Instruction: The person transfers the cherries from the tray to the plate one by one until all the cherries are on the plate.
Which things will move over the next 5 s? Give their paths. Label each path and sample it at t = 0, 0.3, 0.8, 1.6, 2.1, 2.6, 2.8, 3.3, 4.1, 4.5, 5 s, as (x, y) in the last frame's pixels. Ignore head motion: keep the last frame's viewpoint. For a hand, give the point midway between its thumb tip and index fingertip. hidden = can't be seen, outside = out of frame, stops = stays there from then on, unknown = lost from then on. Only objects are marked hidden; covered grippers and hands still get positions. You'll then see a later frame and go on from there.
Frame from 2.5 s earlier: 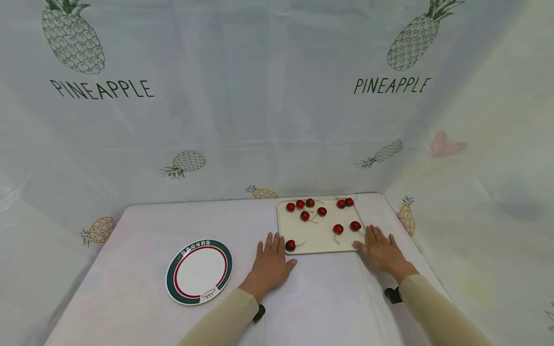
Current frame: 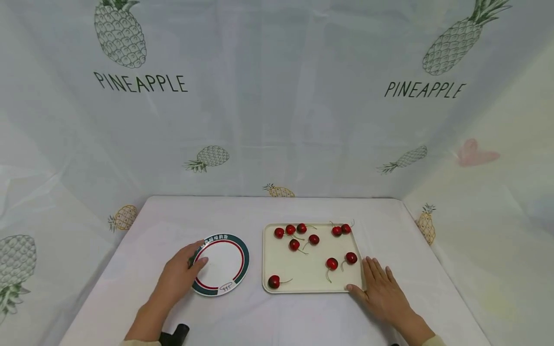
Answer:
red cherry: (274, 282) (274, 282) (274, 282) (274, 282) (274, 282) (274, 282) (274, 282) (274, 282) (274, 281) (272, 275) (253, 263)
left hand: (203, 254) (178, 254) (183, 257) (191, 257) stops

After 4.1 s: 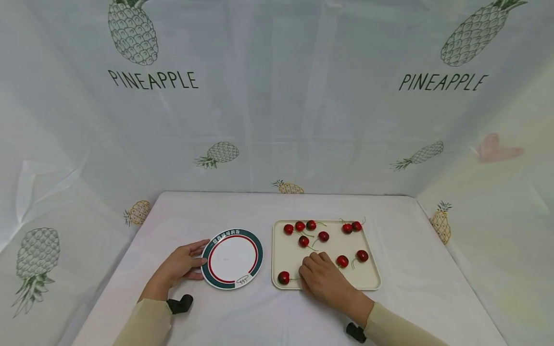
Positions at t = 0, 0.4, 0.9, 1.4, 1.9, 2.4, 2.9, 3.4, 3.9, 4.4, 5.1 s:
red cherry: (284, 278) (283, 272) (263, 259) (232, 265) (223, 264) (218, 263) stops
right hand: (306, 280) (304, 274) (282, 261) (250, 264) (240, 266) (236, 265) (235, 266) (246, 262) (267, 258) (296, 253) (324, 255)

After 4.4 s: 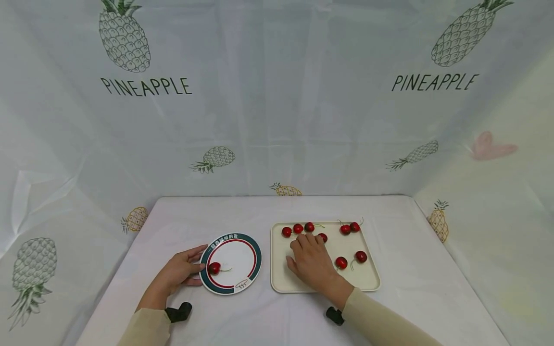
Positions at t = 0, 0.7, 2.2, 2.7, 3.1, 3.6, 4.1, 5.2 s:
red cherry: (341, 262) (341, 262) (341, 262) (339, 259) (333, 259) (319, 258) (295, 248) (257, 243)
right hand: (294, 256) (322, 257) (344, 281) (349, 279) (347, 276) (334, 269) (308, 260) (269, 255)

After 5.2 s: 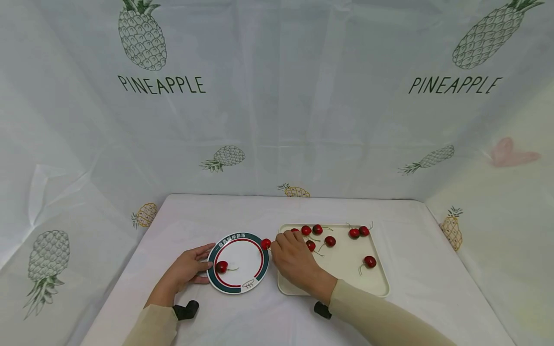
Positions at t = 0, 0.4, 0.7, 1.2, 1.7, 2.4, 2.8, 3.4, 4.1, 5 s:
red cherry: (266, 244) (250, 248) (238, 251) (230, 251) stops
right hand: (277, 256) (260, 258) (247, 259) (237, 262) (236, 266) (241, 260) (253, 256) (281, 254) (340, 260) (381, 275)

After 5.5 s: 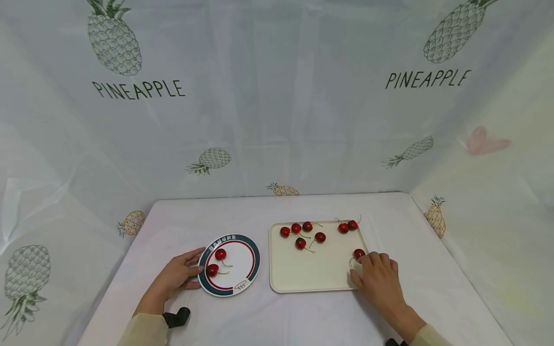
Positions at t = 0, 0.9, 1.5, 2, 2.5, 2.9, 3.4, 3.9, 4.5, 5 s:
red cherry: (358, 254) (358, 252) (343, 247) (331, 247) (324, 241) (298, 238) (262, 237) (235, 246) (228, 247) (229, 248)
right hand: (362, 271) (359, 267) (354, 265) (342, 264) (335, 255) (311, 249) (272, 249) (244, 253) (239, 257) (240, 252)

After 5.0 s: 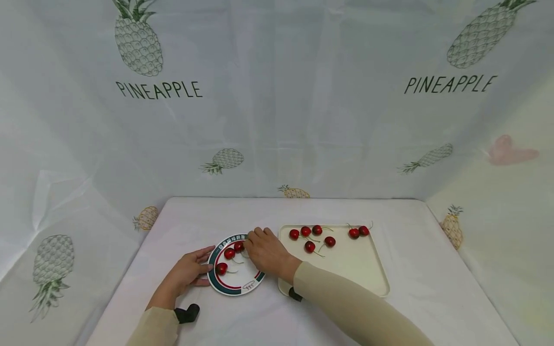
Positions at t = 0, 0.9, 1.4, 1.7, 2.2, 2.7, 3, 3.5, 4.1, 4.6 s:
red cherry: (309, 247) (309, 247) (309, 247) (309, 247) (309, 247) (311, 246) (306, 256) (295, 247) (274, 249) (252, 265)
right hand: (249, 251) (305, 247) (329, 256) (329, 258) (330, 258) (331, 258) (329, 254) (319, 250) (296, 250) (272, 264)

